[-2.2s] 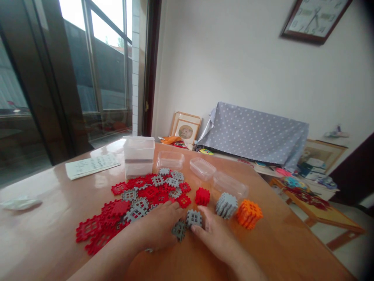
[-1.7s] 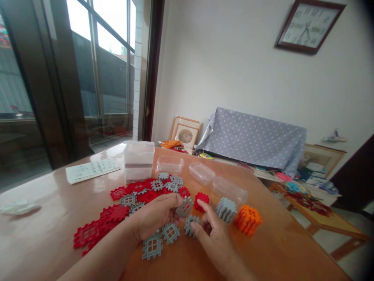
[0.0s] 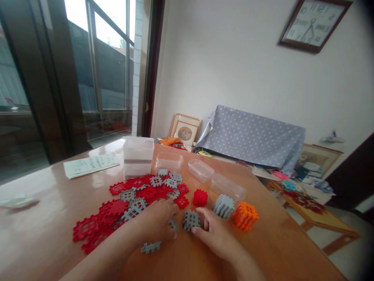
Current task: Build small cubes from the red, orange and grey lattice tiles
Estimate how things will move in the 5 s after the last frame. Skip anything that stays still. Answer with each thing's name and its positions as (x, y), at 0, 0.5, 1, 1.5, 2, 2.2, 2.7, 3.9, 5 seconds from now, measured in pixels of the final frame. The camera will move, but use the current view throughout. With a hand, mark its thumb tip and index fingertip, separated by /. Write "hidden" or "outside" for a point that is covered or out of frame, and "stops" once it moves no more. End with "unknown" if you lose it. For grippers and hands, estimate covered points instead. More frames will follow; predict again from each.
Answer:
grey lattice tile: (172, 225) (173, 227) (186, 208) (192, 209) (192, 209) (193, 209) (194, 217) (193, 218) (188, 220)
left hand: (175, 238)/(177, 222) (172, 234)/(179, 223) (185, 202)/(186, 199) (188, 201)/(185, 205) (187, 203)/(184, 206) (188, 204)/(186, 206) (182, 210)/(184, 208) (189, 219)/(189, 225) (166, 216)/(171, 204)
right hand: (196, 230)/(196, 211) (195, 223)/(198, 205) (190, 221)/(190, 204) (201, 210)/(198, 205) (196, 222)/(197, 200) (197, 221)/(198, 201) (198, 226)/(198, 211) (205, 225)/(198, 212) (194, 219)/(191, 221)

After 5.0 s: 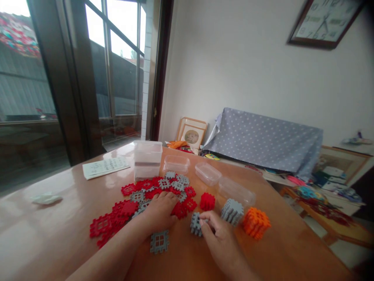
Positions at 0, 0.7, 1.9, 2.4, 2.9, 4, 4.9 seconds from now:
solid red tile: hidden hidden (189, 196) (192, 204) (190, 208) (207, 198) (209, 197)
left hand: (173, 218)/(179, 206) (173, 215)/(177, 205) (182, 197)/(188, 195) (186, 202)/(187, 198) (183, 207)/(186, 191) (183, 195)/(181, 194) (181, 218)/(182, 212)
right hand: (202, 222)/(198, 224) (199, 225)/(196, 229) (193, 208)/(194, 193) (191, 215)/(191, 196) (193, 221)/(189, 202) (213, 202)/(214, 189) (195, 228)/(205, 241)

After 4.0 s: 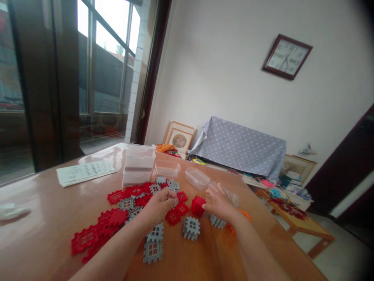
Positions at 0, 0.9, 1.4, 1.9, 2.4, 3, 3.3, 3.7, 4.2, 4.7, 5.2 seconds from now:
red lattice tile: (173, 217) hidden hidden hidden hidden (194, 208) (195, 215) (192, 210) (174, 204) (178, 215) (175, 222)
left hand: (179, 200)/(176, 200) (175, 224)/(175, 218) (176, 219)/(175, 221) (176, 215)/(176, 220) (180, 204)/(177, 211) (189, 205)/(187, 207) (190, 204)/(191, 206) (190, 207)/(186, 208) (170, 206)/(173, 197) (172, 215)/(175, 209) (163, 205)/(165, 207)
right hand: (205, 206)/(205, 193) (191, 232)/(201, 243) (180, 251)/(190, 259) (179, 254)/(186, 261) (186, 235)/(191, 243) (204, 210)/(198, 209) (205, 210)/(199, 208) (205, 209)/(201, 204) (208, 209)/(205, 206) (205, 212)/(202, 209) (204, 213)/(200, 211)

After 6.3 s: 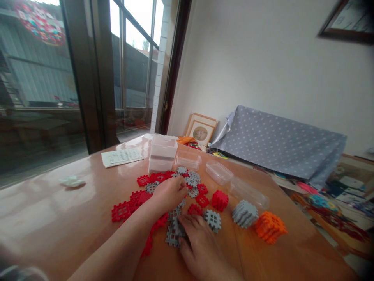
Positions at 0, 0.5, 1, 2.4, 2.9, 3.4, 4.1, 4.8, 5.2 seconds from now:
grey lattice tile: (177, 225) (178, 229) (206, 213) (214, 216) (217, 217) (220, 217) (219, 218) hidden hidden
grey lattice tile: (172, 237) (172, 237) (172, 237) (172, 237) (172, 237) (172, 237) (174, 235) (205, 219) (216, 209)
right hand: (185, 240)/(178, 218) (185, 243)/(179, 221) (209, 222)/(208, 205) (227, 228)/(227, 241) (228, 231)/(228, 244) (230, 232)/(232, 245) (180, 255)/(179, 237) (213, 213)/(210, 224) (232, 203)/(224, 205)

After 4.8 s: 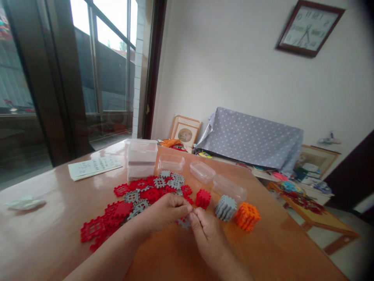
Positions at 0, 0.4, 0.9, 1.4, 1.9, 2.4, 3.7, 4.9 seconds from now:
grey lattice tile: (185, 221) (196, 210) (209, 209) (202, 214) (202, 215) (203, 215) (205, 216) (206, 216)
left hand: (193, 208)/(191, 221) (195, 201)/(188, 207) (194, 194)/(198, 198) (199, 195)/(213, 205) (198, 198)/(210, 202) (198, 200)/(210, 207) (198, 196)/(207, 203) (201, 202)/(209, 210)
right hand: (192, 214)/(191, 225) (210, 201)/(204, 204) (215, 203)/(210, 202) (208, 205)/(204, 205) (211, 219)/(213, 232) (212, 223)/(213, 236) (215, 224)/(215, 234) (214, 228)/(215, 239)

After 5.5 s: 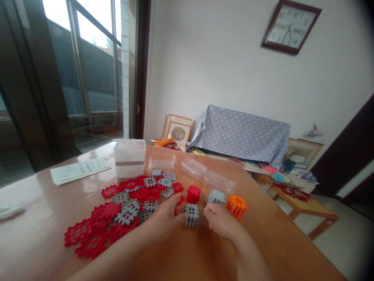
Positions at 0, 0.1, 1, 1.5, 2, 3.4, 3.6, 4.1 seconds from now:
left hand: (189, 214)/(184, 193) (189, 220)/(188, 196) (193, 229)/(198, 207) (193, 225)/(197, 214) (194, 232)/(199, 206) unknown
right hand: (208, 212)/(207, 219) (208, 215)/(208, 223) (210, 213)/(208, 219) (211, 212)/(208, 219) (209, 213)/(208, 220) (206, 226)/(204, 226) stops

